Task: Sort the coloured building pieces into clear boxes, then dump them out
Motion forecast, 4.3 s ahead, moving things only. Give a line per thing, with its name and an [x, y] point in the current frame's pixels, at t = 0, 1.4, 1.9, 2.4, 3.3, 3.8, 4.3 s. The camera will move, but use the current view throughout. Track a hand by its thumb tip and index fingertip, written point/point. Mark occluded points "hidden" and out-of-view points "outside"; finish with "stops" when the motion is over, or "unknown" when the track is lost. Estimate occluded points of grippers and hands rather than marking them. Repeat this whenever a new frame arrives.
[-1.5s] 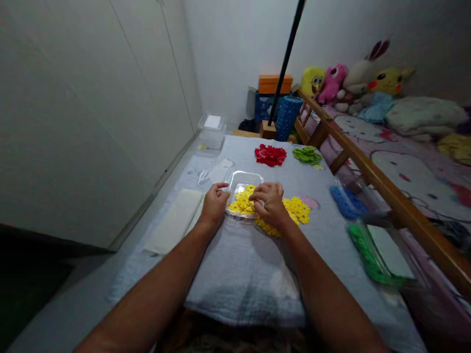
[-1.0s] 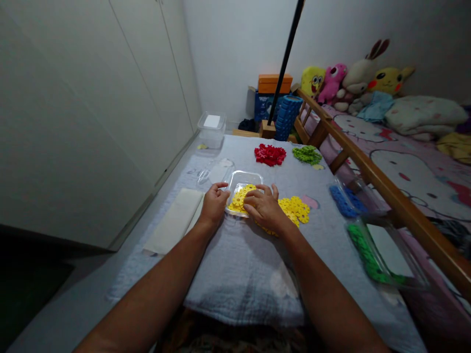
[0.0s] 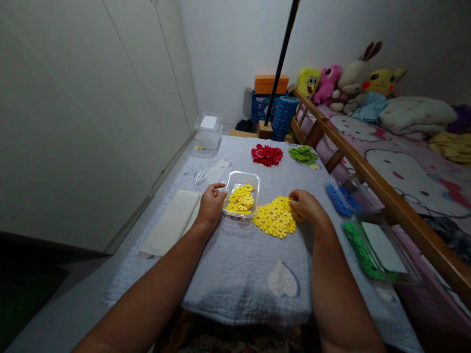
yellow snowflake building piece: hidden [293, 212] [291, 209] [287, 192] hidden hidden hidden
right hand: [291, 203]/[287, 201] [298, 215]/[297, 212] [295, 212]/[293, 210] [290, 194]/[293, 195] [265, 187]/[261, 187] [277, 198]/[277, 195] [282, 196]/[280, 197]

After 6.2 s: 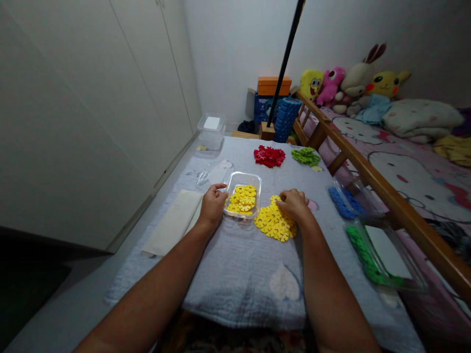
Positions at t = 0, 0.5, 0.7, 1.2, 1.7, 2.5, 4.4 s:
yellow snowflake building piece: [275, 200] [274, 195] [270, 187] [249, 191] hidden hidden hidden
right hand: [278, 202]/[278, 200] [277, 193]/[280, 195] [274, 189]/[275, 191] [255, 193]/[251, 193] [276, 189]/[272, 187] [277, 204]/[279, 204] unknown

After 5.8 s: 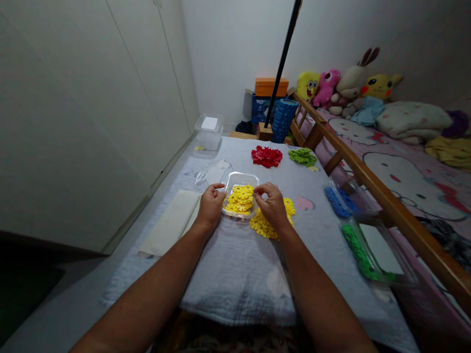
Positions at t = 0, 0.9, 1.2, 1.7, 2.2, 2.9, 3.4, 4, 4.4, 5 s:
yellow snowflake building piece: hidden [287, 202] [286, 202] [282, 194] [247, 201] hidden hidden hidden hidden hidden
yellow snowflake building piece: hidden hidden hidden hidden hidden [273, 206] [272, 207] [252, 197] [245, 202] hidden
right hand: [256, 193]/[254, 195] [290, 193]/[287, 195] [289, 203]/[288, 203] [284, 195]/[287, 196] [251, 203]/[250, 204] [272, 207]/[269, 203] [275, 207]/[273, 206] [257, 198]/[257, 199] [249, 202]/[246, 203] [270, 202]/[267, 201]

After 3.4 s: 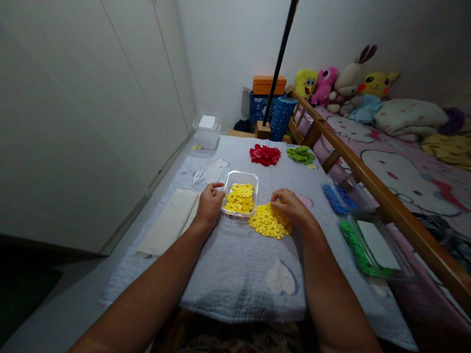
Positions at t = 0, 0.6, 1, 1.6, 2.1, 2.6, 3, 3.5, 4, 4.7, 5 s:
yellow snowflake building piece: [270, 205] [250, 195] [244, 200] hidden hidden hidden hidden hidden hidden hidden hidden
yellow snowflake building piece: hidden hidden hidden hidden [265, 206] [257, 192] [248, 190] hidden hidden hidden hidden
right hand: [273, 205]/[271, 204] [256, 196]/[256, 197] [247, 201]/[245, 201] [268, 200]/[265, 200] [270, 204]/[268, 203] [263, 192]/[263, 195] [254, 192]/[250, 195] [264, 191]/[259, 190] [265, 211]/[263, 207] [265, 216]/[265, 211] [266, 205]/[269, 205]

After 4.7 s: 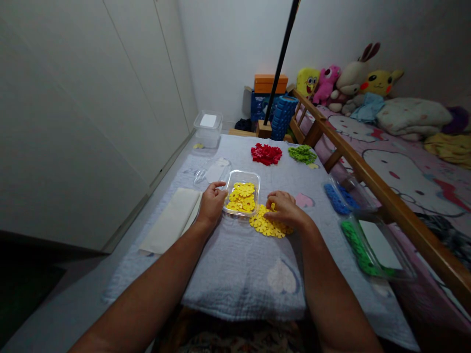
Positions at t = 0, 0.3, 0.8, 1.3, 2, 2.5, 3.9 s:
yellow snowflake building piece: [263, 210] [264, 207] [246, 199] hidden hidden hidden hidden
yellow snowflake building piece: hidden hidden hidden hidden [276, 203] [275, 200] [249, 188]
right hand: [266, 215]/[266, 211] [268, 204]/[270, 204] [251, 199]/[252, 200] [267, 191]/[264, 191] [282, 202]/[281, 201] [280, 199]/[282, 200] [255, 189]/[251, 189]

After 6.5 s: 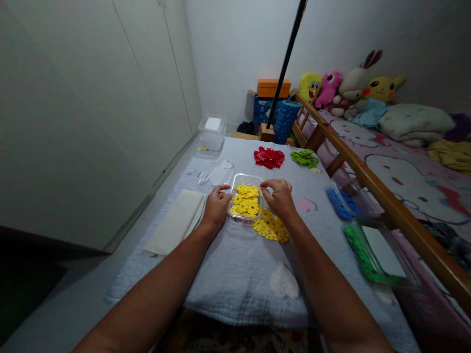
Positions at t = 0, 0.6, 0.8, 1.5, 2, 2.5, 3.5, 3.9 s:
yellow snowflake building piece: hidden [274, 204] [274, 205] [251, 196] hidden hidden hidden hidden
yellow snowflake building piece: hidden hidden hidden hidden hidden [265, 212] [261, 192] [251, 198]
right hand: [263, 189]/[259, 188] [277, 206]/[276, 202] [278, 201]/[276, 201] [256, 196]/[253, 196] [264, 193]/[260, 191] [268, 214]/[267, 211] [267, 194]/[267, 196] [255, 198]/[252, 199]

